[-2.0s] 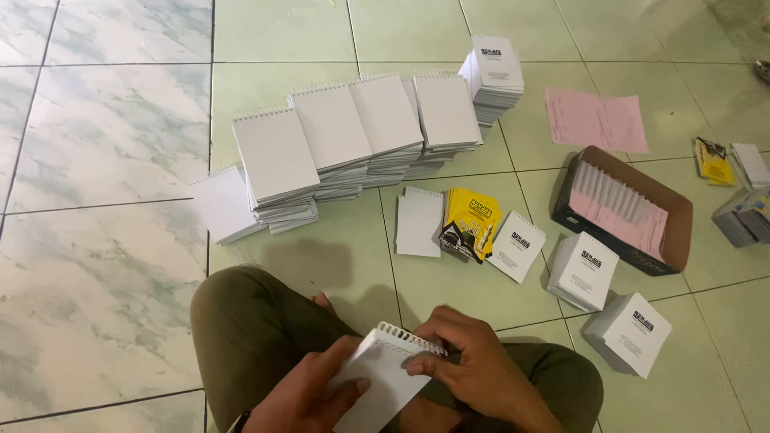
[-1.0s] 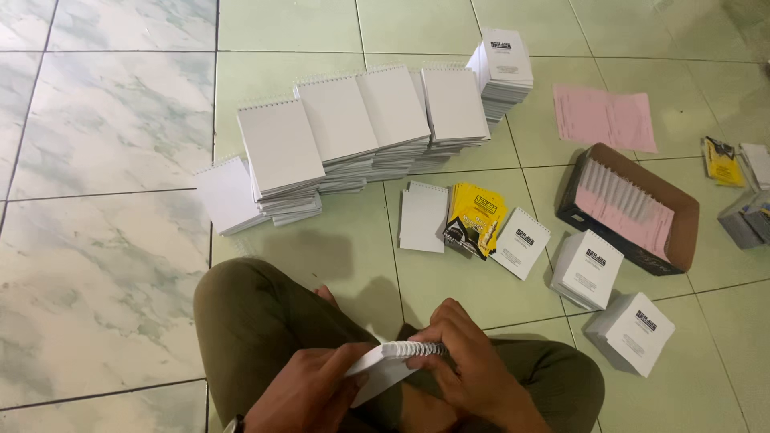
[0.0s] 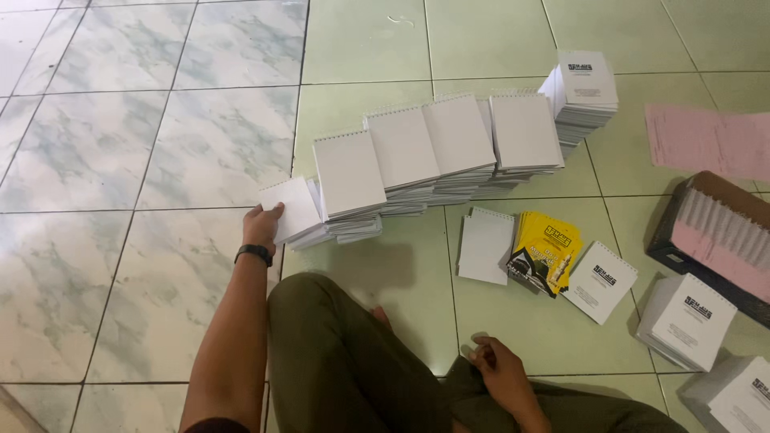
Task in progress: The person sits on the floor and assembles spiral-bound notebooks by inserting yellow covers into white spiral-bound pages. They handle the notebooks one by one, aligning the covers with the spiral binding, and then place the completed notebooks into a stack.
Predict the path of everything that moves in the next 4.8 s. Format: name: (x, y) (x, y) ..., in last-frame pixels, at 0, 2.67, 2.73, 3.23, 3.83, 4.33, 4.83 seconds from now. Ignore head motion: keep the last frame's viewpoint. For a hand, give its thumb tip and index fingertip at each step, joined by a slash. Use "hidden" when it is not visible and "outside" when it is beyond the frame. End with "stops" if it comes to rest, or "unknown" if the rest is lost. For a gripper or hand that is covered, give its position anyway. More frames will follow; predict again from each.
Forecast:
white spiral-bound notebook: (291, 208) (302, 220) stops
thick stack of punched white pages: (746, 401) outside outside (550, 329) (515, 328) (508, 315) (482, 314)
right hand: (471, 356)/(472, 344) outside outside (510, 358)/(543, 315) (494, 345)/(514, 308) (487, 346)/(508, 310) (476, 322)/(492, 309)

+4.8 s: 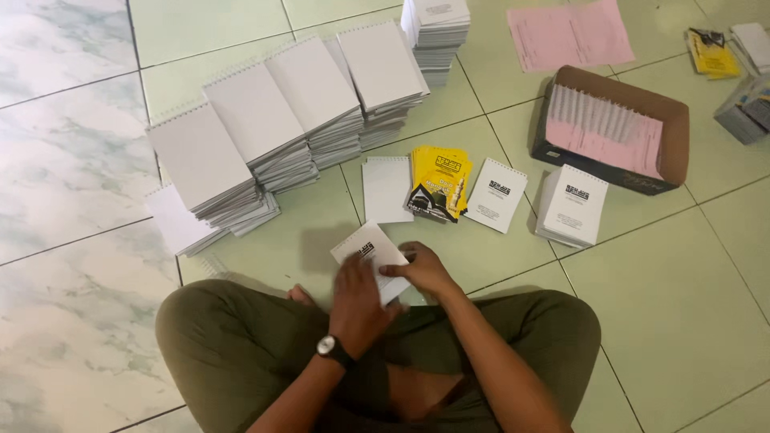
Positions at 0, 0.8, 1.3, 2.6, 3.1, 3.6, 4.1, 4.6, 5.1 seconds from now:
thick stack of punched white pages: (371, 260) (370, 253) (369, 254) (369, 254) (369, 253) (369, 251) (369, 250) (344, 250) (351, 258)
set of printed white pages: hidden hidden hidden hidden hidden hidden hidden (398, 271) (507, 176)
left hand: (401, 306)/(364, 260) (382, 280)/(365, 243) (387, 278)/(366, 247) (386, 275)/(367, 248) (385, 276)/(368, 243) (380, 281)/(379, 250) (388, 284)/(379, 247) (360, 281)/(351, 245) (364, 290)/(362, 259)
right hand: (380, 268)/(398, 249) (418, 259)/(411, 257) (413, 268)/(410, 259) (416, 269)/(410, 259) (408, 267)/(410, 252) (394, 269)/(398, 248) (397, 272)/(392, 255) (424, 266)/(416, 244) (532, 179)/(534, 161)

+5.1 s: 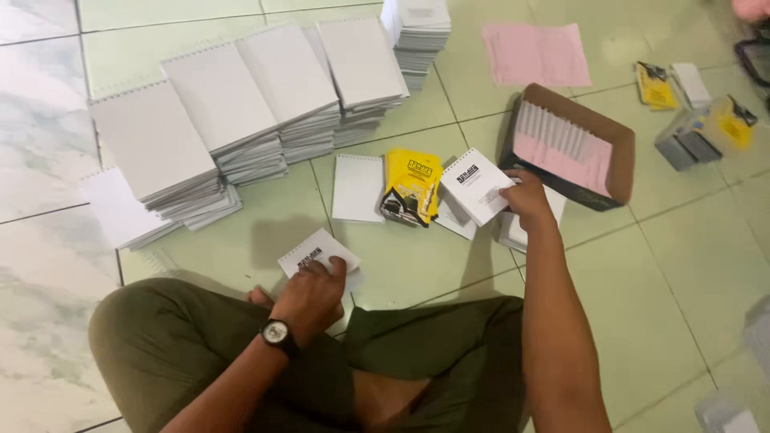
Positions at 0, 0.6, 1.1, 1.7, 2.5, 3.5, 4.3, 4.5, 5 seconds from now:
thick stack of punched white pages: (319, 262) (327, 264) (340, 260) stops
left hand: (332, 295)/(330, 264) (349, 296)/(339, 264) (366, 282)/(347, 257) (361, 277)/(344, 258) stops
right hand: (501, 192)/(503, 174) (425, 233)/(420, 245) (396, 246)/(368, 262) (395, 247)/(367, 262) (392, 249)/(368, 263) (391, 249)/(367, 264) (380, 256)/(365, 265) (385, 255)/(367, 264) (389, 252)/(367, 264)

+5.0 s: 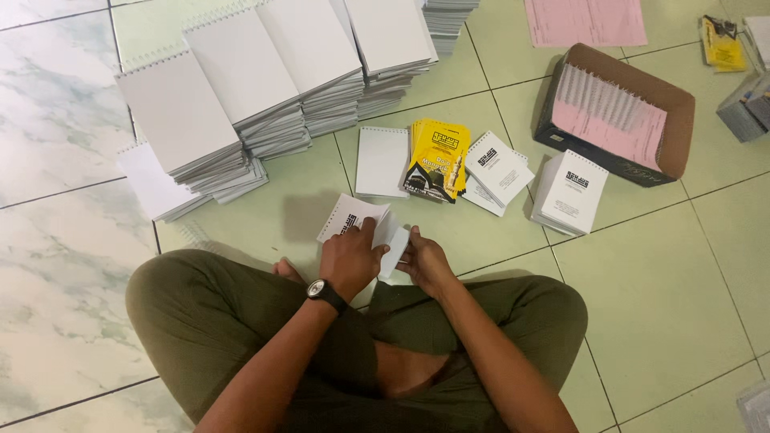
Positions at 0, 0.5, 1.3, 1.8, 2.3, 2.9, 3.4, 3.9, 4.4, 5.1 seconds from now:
thick stack of punched white pages: (361, 231) (361, 231) (359, 232) (335, 224) (342, 230) (348, 225) (357, 229) stops
set of printed white pages: hidden hidden hidden (487, 208) (506, 163) stops
left hand: (384, 245)/(370, 229) (385, 245)/(370, 227) (379, 250)/(366, 224) (354, 251)/(344, 226) (364, 260)/(354, 234) (368, 242)/(352, 226) (371, 236)/(357, 223) (370, 237)/(357, 227) (368, 235)/(356, 232) (366, 232)/(357, 227)
right hand: (413, 225)/(391, 237) (409, 227)/(391, 238) (394, 245)/(394, 233) (510, 216)/(516, 208) (511, 183)/(507, 188) (409, 224)/(380, 240) stops

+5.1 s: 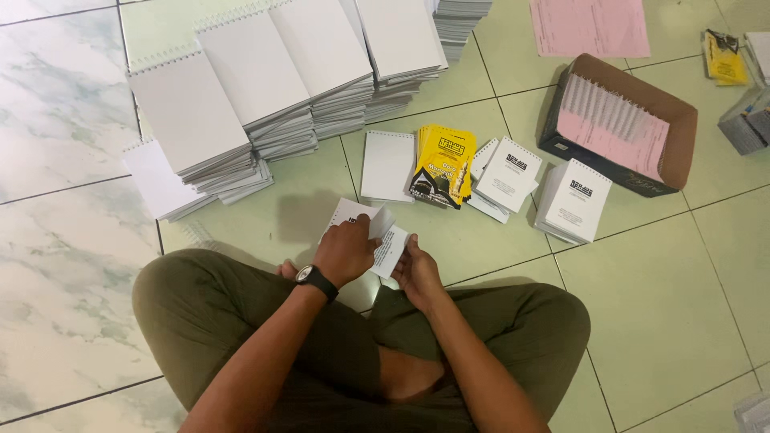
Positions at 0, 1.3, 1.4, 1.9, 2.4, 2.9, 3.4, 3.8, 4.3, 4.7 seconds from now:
right hand: (415, 232)/(388, 240) (387, 233)/(384, 243) (386, 233)/(385, 241) (406, 232)/(388, 240) (413, 234)/(392, 239) (412, 233)/(391, 241) (411, 234)/(392, 239) (412, 234)/(390, 240) (404, 240)/(392, 238) (402, 246)/(396, 234)

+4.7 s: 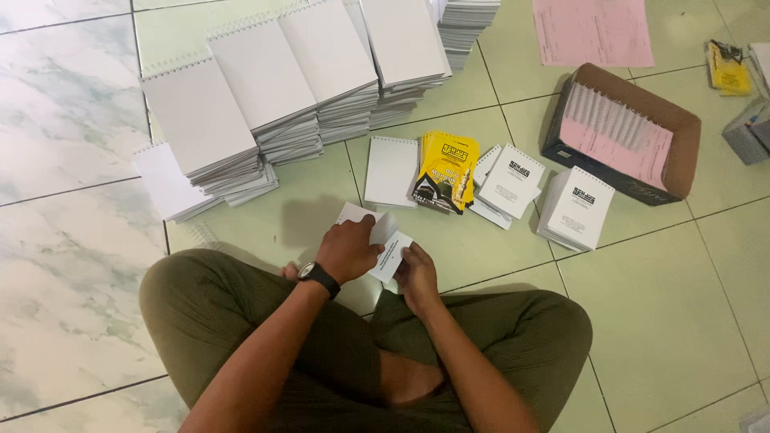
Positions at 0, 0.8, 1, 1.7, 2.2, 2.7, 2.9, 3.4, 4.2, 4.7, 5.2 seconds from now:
thick stack of punched white pages: (369, 237) (369, 237) (370, 237) (369, 238) (368, 238) (369, 238) (370, 238) (364, 236) (322, 219) (344, 226) (362, 235)
set of printed white pages: hidden hidden hidden hidden hidden hidden hidden hidden (461, 245) (520, 173) (512, 177)
left hand: (379, 245)/(371, 229) (379, 246)/(370, 227) (379, 245)/(370, 228) (380, 246)/(372, 232) (380, 245)/(372, 230) (385, 252)/(370, 235) (388, 260)/(369, 236) (379, 254)/(364, 232) (326, 242)/(307, 216) (352, 253)/(342, 232) (368, 259)/(358, 236)
right hand: (404, 250)/(399, 238) (393, 244)/(392, 237) (398, 246)/(407, 237) (401, 247)/(402, 242) (401, 241)/(405, 242) (403, 237)/(405, 222) (404, 242)/(404, 222) (396, 251)/(407, 240) (489, 249)/(499, 232) (539, 181)/(555, 171) (531, 193)/(563, 167)

